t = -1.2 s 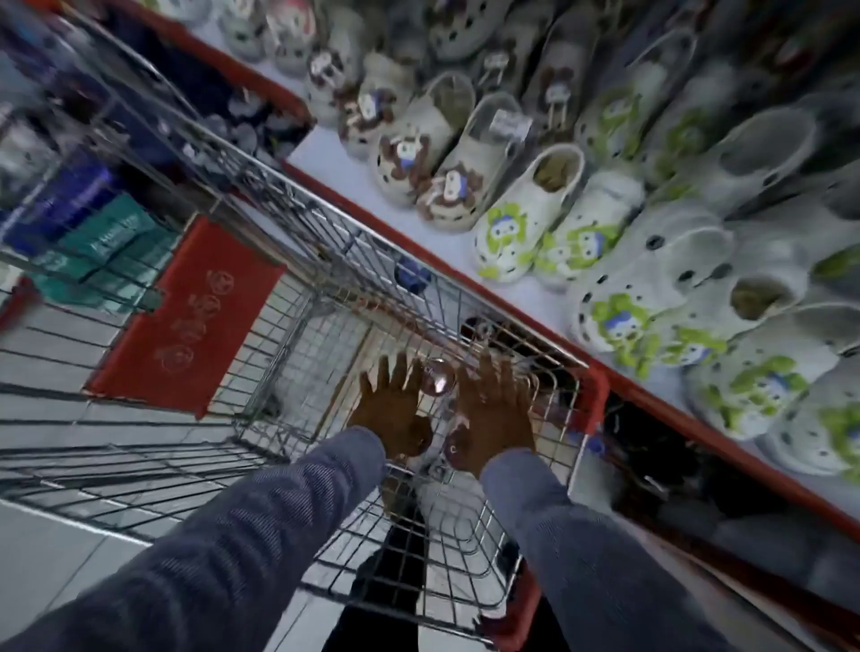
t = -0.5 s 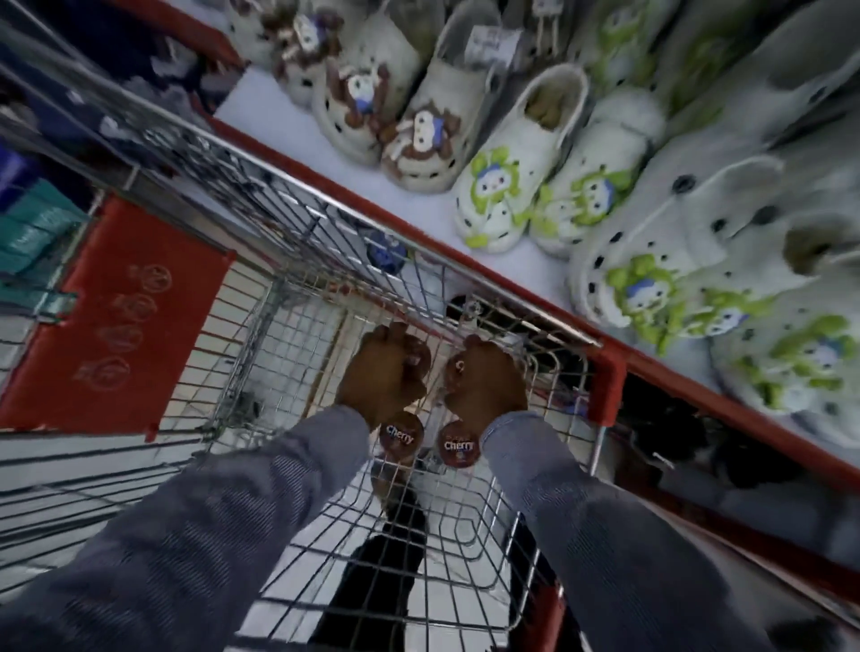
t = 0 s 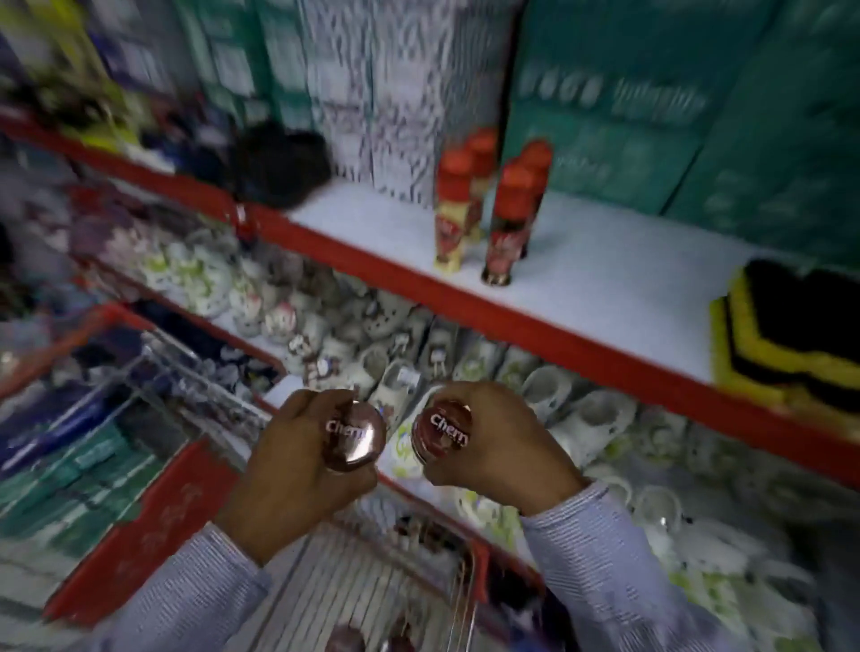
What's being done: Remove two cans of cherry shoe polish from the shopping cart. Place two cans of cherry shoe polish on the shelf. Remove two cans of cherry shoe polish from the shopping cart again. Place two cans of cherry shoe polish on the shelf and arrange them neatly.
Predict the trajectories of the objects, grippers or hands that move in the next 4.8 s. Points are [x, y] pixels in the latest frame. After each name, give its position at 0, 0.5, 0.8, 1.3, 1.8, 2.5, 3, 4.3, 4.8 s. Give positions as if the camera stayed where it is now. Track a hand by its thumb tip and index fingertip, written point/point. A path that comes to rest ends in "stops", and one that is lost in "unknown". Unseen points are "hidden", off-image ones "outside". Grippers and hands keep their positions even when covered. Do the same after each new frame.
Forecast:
round Cherry shoe polish tin: [352, 436] [580, 255] [585, 254] [584, 265] [574, 261] [574, 261] [574, 261] [574, 261] [585, 259]
round Cherry shoe polish tin: [445, 432] [649, 260] [637, 270] [639, 276] [646, 279] [646, 279] [646, 279] [646, 279] [642, 273]
round Cherry shoe polish tin: [345, 640] [345, 640] [345, 640] [345, 640] [345, 640] [346, 605] [346, 578] [571, 300] [572, 304]
round Cherry shoe polish tin: [398, 644] [398, 644] [398, 644] [398, 644] [398, 644] [397, 616] [397, 593] [636, 319] [634, 322]
left hand: [375, 481]/[361, 402] [613, 297]/[604, 209] [610, 275]/[588, 207] [600, 269]/[605, 259] [418, 538]/[403, 460] outside/[363, 614] [351, 613]/[346, 578] [600, 307]/[582, 243] [618, 257]/[580, 245]
right hand: [424, 471]/[434, 423] [646, 291]/[689, 215] [640, 288]/[673, 247] [656, 281]/[686, 222] [452, 537]/[453, 471] [387, 649]/[394, 617] [377, 621]/[402, 579] [623, 317]/[652, 271] [641, 267]/[644, 273]

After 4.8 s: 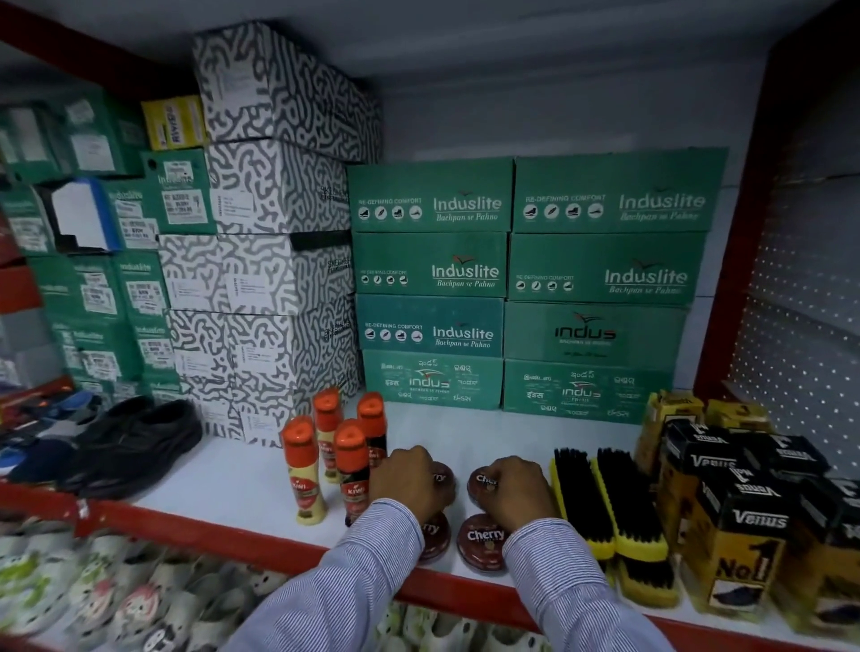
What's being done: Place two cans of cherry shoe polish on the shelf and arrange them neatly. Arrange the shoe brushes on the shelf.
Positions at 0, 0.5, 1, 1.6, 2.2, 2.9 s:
round Cherry shoe polish tin: [430, 535] [430, 535] [424, 531] [420, 521] stops
round Cherry shoe polish tin: [485, 540] [485, 540] [483, 541] [472, 526] stops
left hand: [455, 480]/[425, 474] [450, 481]/[426, 471] [444, 542]/[422, 524] [432, 536]/[421, 513] [459, 521]/[454, 493] [581, 547]/[597, 519]
right hand: [474, 486]/[481, 488] [468, 488]/[468, 486] [479, 564]/[471, 536] [457, 545]/[464, 528] [514, 513]/[511, 483] [649, 549]/[616, 502]

